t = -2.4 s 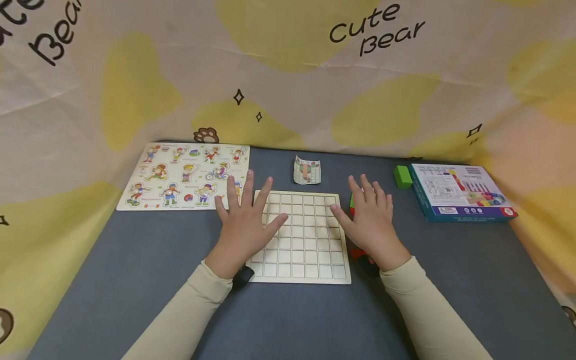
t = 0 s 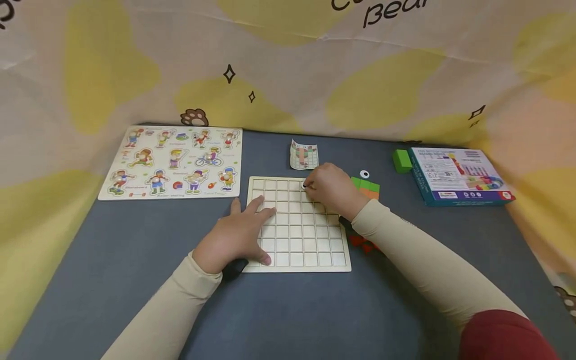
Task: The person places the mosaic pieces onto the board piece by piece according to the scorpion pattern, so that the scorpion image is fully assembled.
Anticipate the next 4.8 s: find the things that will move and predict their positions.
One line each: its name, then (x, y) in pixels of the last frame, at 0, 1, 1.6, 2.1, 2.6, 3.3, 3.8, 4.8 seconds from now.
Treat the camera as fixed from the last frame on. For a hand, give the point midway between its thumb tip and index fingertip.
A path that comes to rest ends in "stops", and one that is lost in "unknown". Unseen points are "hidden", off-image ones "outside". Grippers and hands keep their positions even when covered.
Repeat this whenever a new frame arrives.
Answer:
white eye tile: (364, 174) (363, 174) (363, 174) (354, 164) (281, 181) stops
right hand: (303, 189) (360, 178) (363, 179) (350, 170) (278, 185) (281, 190) (281, 182) (352, 180)

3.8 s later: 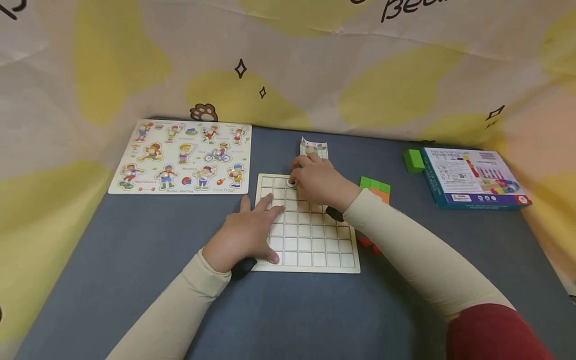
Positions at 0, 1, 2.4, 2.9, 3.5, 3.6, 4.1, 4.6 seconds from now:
green square tile: (365, 181) (365, 179) (279, 186) (278, 191) stops
green square tile: (364, 189) (364, 189) (364, 189) (364, 189) (364, 189) (364, 189) (364, 188) (355, 169)
right hand: (291, 180) (363, 180) (279, 186) (278, 195) (280, 189) (289, 177) (363, 185) (354, 176)

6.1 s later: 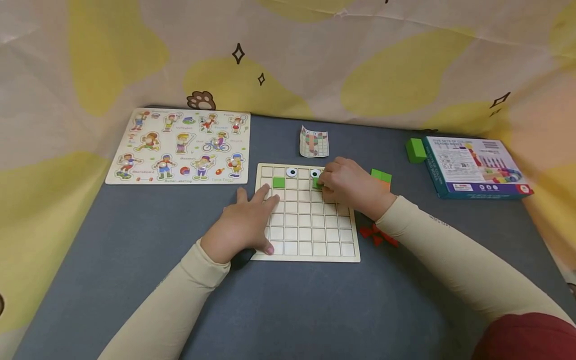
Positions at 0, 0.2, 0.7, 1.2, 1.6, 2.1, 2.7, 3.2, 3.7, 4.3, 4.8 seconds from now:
red quarter-circle tile: (364, 187) (364, 187) (364, 187) (364, 187) (364, 187) (364, 187) (357, 184) (357, 182) (327, 181) (266, 181) (266, 181)
right hand: (323, 184) (320, 187) (330, 189) (331, 187) (339, 172) (374, 179) (358, 190) (360, 187) (327, 187) (267, 185) (267, 191)

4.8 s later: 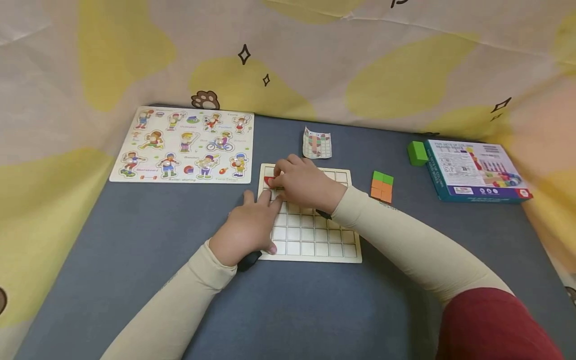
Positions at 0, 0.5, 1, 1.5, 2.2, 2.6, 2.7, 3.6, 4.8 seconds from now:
red quarter-circle tile: (377, 215) (377, 215) (377, 215) (374, 213) (370, 209) (366, 203) (359, 196) (342, 185) (343, 185)
right hand: (271, 191) (324, 160) (372, 208) (369, 220) (368, 214) (362, 206) (356, 200) (340, 192) (366, 236)

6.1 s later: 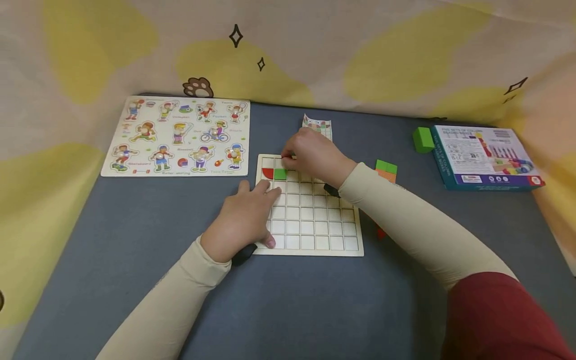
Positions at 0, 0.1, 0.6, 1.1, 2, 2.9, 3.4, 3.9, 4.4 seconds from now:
red quarter-circle tile: hidden hidden hidden hidden (380, 220) (376, 216) (368, 203) (334, 165) (331, 166)
right hand: (284, 162) (281, 163) (278, 166) (290, 148) (378, 224) (375, 221) (368, 207) (334, 170) (332, 170)

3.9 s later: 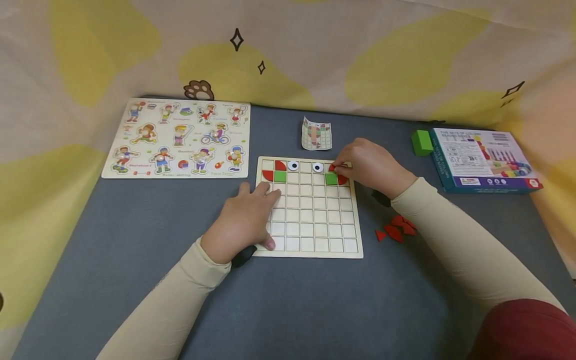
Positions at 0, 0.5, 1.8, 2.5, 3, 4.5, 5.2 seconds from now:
orange square tile: hidden hidden hidden (390, 179) (405, 182) (305, 178) (306, 178)
right hand: (334, 172) (331, 172) (364, 167) (391, 186) (405, 188) (306, 178) (382, 158)

